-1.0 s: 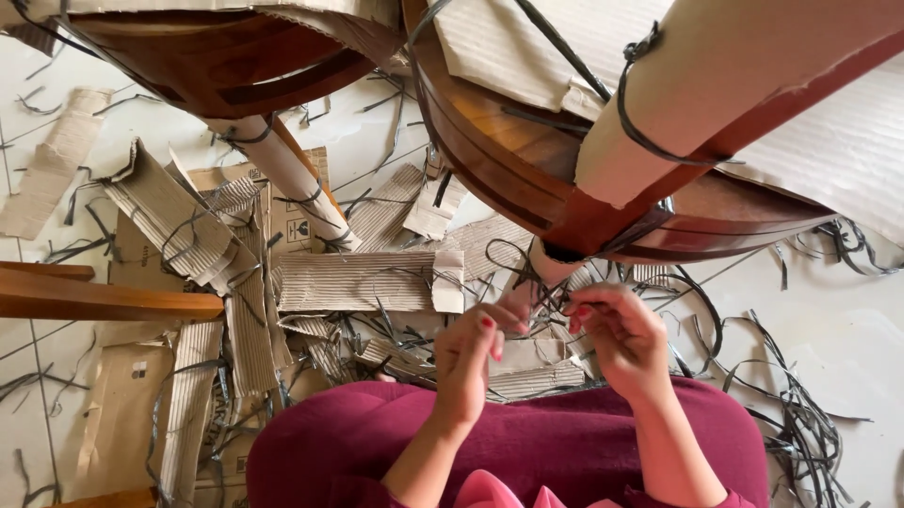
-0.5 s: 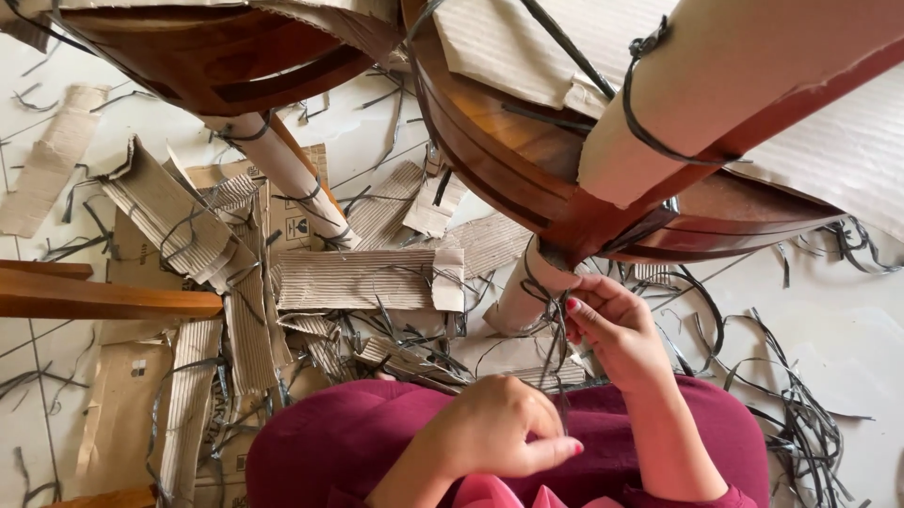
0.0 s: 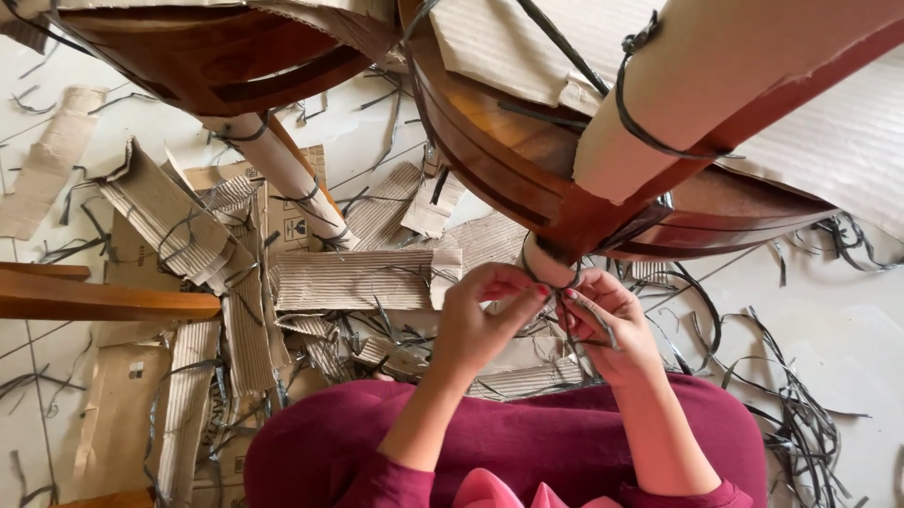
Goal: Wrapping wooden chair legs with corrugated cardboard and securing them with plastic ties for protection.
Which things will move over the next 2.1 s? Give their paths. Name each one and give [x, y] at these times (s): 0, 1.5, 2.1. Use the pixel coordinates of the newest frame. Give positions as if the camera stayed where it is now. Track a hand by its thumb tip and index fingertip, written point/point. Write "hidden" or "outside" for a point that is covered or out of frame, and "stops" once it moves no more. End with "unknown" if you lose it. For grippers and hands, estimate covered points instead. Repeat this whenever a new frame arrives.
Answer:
black plastic tie string: [561, 294] [555, 300] [543, 307]
left hand: [549, 298]/[534, 287] [543, 370]/[551, 383] [548, 284]/[542, 278]
right hand: [571, 293]/[573, 284] [553, 314]/[546, 324] [538, 340]/[530, 335]

